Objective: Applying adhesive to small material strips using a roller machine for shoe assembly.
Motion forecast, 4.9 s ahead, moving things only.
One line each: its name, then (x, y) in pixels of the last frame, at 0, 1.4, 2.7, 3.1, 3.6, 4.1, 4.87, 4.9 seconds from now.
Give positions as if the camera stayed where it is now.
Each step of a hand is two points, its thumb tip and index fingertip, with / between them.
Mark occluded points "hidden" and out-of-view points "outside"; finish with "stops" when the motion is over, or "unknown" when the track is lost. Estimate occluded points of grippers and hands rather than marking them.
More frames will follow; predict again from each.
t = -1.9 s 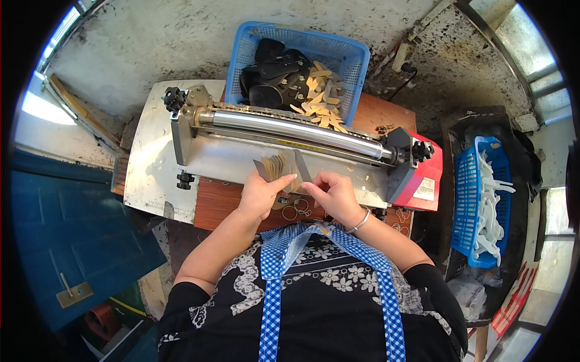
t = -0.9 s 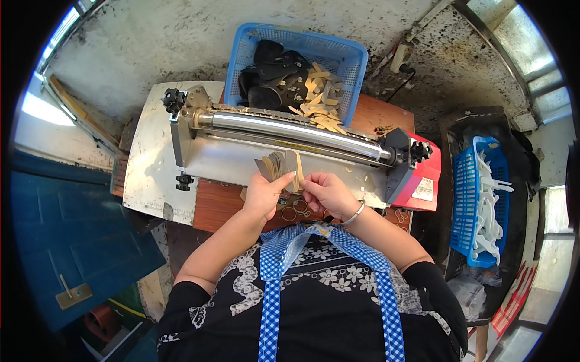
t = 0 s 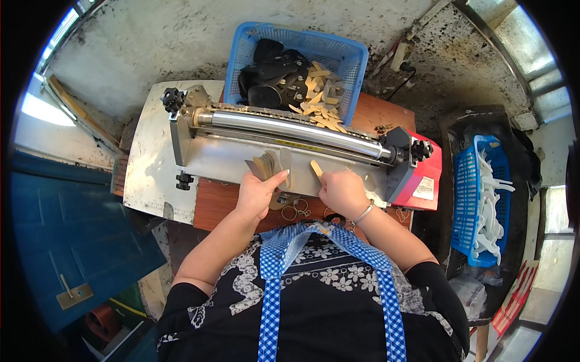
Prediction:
right hand: (323, 187)/(329, 186) (303, 184)/(311, 190) (325, 162)/(321, 174) (307, 183)/(312, 191) (319, 185)/(323, 186) (301, 192)/(305, 198) (316, 182)/(317, 187) (318, 181)/(318, 186)

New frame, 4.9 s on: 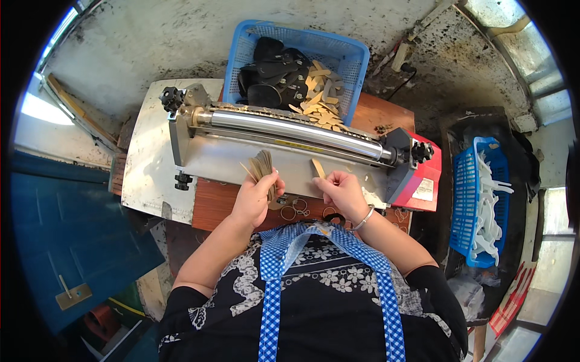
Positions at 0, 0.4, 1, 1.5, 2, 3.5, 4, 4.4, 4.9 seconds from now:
stack of tan and grey strips: (261, 167) (274, 171) (276, 171) (269, 168) (271, 169) (274, 171) (267, 167) (272, 171) (279, 172)
tan and grey strip: hidden (296, 169) (324, 159) hidden hidden hidden hidden hidden hidden
left hand: (274, 171)/(276, 172) (291, 179)/(290, 172) (288, 179)/(286, 173) (285, 174)/(282, 169) (288, 176)/(285, 174) (293, 178)/(289, 170) (279, 176)/(280, 176) (282, 180)/(285, 175) (291, 182)/(291, 175)
right hand: (317, 181)/(317, 186) (297, 190)/(300, 189) (323, 162)/(321, 169) (312, 188)/(318, 195) (301, 187)/(301, 194) (302, 185)/(302, 186) (325, 189)/(332, 188) (318, 171)/(326, 165) (302, 182)/(307, 187)

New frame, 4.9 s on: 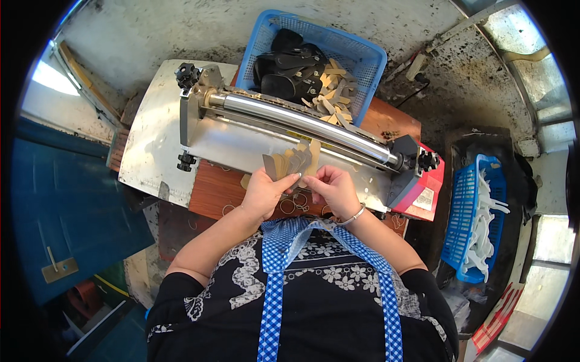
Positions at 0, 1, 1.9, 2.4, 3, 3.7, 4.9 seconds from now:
left hand: (297, 174)/(297, 168) (287, 172)/(286, 162) (296, 170)/(296, 164) (295, 170)/(296, 164) (296, 172)/(295, 166) (297, 172)/(295, 163) (294, 165)/(292, 157)
right hand: (308, 177)/(312, 182) (311, 178)/(319, 189) (298, 187)/(299, 191) (311, 171)/(314, 173) (307, 176)/(308, 181) (304, 180)/(304, 180) (325, 173)/(326, 177)

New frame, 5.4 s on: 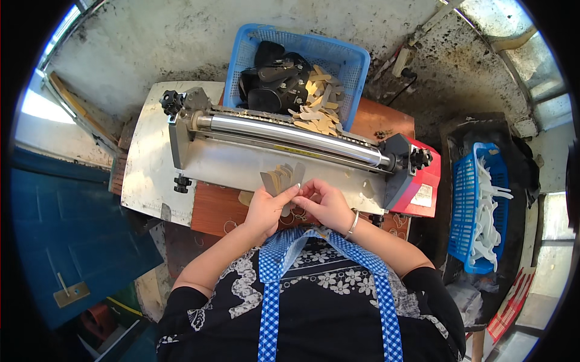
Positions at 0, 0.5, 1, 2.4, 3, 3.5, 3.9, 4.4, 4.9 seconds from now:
stack of tan and grey strips: (279, 179) (271, 179) (280, 177) (278, 175) (276, 173) (275, 173) (269, 174) (278, 173) (255, 169)
tan and grey strip: (298, 176) (317, 175) hidden hidden hidden hidden hidden hidden hidden
left hand: (297, 188)/(295, 181) (285, 188)/(285, 179) (294, 184)/(291, 174) (291, 182)/(289, 173) (292, 179)/(290, 172) (289, 181)/(287, 177) (282, 175)/(283, 171) (291, 179)/(290, 172) (268, 171)/(269, 168)
right hand: (296, 201)/(300, 197) (316, 190)/(320, 196) (317, 170)/(314, 168) (301, 190)/(301, 192) (300, 189)/(301, 194) (315, 169)/(312, 178) (318, 184)/(330, 190) (302, 190)/(304, 192) (307, 207)/(302, 198)

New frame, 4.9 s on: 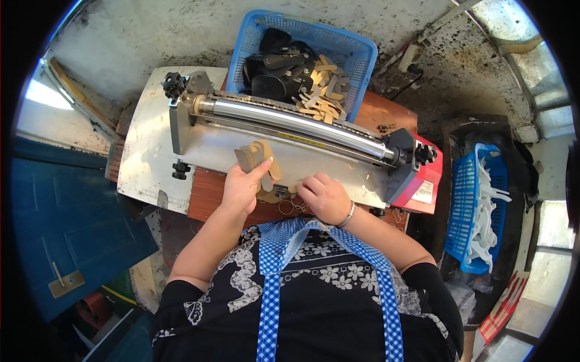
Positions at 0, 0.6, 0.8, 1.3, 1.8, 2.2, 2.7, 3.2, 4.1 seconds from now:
stack of tan and grey strips: (256, 158) (281, 168) (276, 163) (269, 160) (282, 162) (279, 163) (283, 164) (281, 165) (283, 169)
tan and grey strip: hidden (300, 166) (328, 158) hidden hidden hidden hidden hidden hidden
left hand: (270, 161)/(271, 158) (294, 175)/(292, 167) (289, 169)/(289, 165) (281, 165)/(280, 159) (293, 170)/(292, 165) (292, 170)/(288, 163) (294, 172)/(294, 166) (291, 170)/(290, 167) (294, 175)/(292, 164)
right hand: (308, 199)/(303, 190) (302, 186)/(302, 192) (322, 164)/(319, 176) (318, 177)/(326, 184) (302, 185)/(310, 192) (310, 169)/(307, 169) (305, 173)/(306, 182) (323, 157)/(320, 157) (304, 179)/(308, 183)

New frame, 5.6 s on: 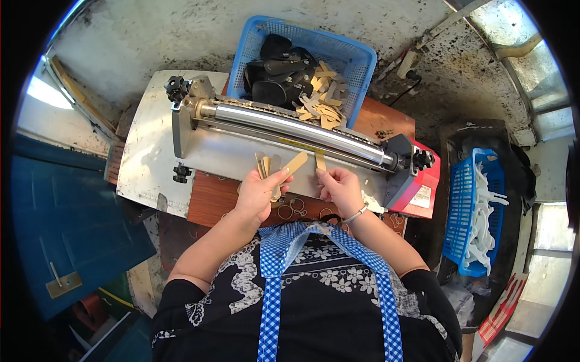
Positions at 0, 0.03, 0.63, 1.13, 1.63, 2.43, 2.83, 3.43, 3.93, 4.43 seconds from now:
stack of tan and grey strips: (269, 169) (269, 169) (280, 177) (277, 175) (281, 182) (278, 179) (275, 176) (274, 185) (289, 202) (279, 183)
tan and grey strip: (295, 163) (297, 163) (307, 168) hidden hidden hidden hidden hidden hidden hidden
tan and grey strip: hidden hidden hidden (291, 167) (320, 168) hidden hidden hidden hidden hidden
tan and grey strip: hidden hidden hidden hidden hidden hidden (296, 170) (317, 154) hidden hidden
tan and grey strip: hidden hidden hidden hidden hidden hidden hidden (283, 183) (322, 171) hidden
left hand: (286, 172)/(284, 166) (286, 171)/(283, 166) (294, 177)/(295, 178) (285, 169)/(287, 167) (285, 173)/(290, 171) (296, 168)/(289, 172) (287, 171)/(289, 169) (285, 174)/(286, 174) (295, 194)/(300, 195) (296, 182)/(295, 182)
right hand: (319, 172)/(323, 181) (320, 169)/(323, 177) (300, 183)/(297, 186) (313, 167)/(311, 173) (320, 179)/(322, 182) (299, 188)/(301, 197) (317, 174)/(319, 183) (316, 183)/(323, 167) (320, 182)/(322, 189) (299, 197)/(302, 204)

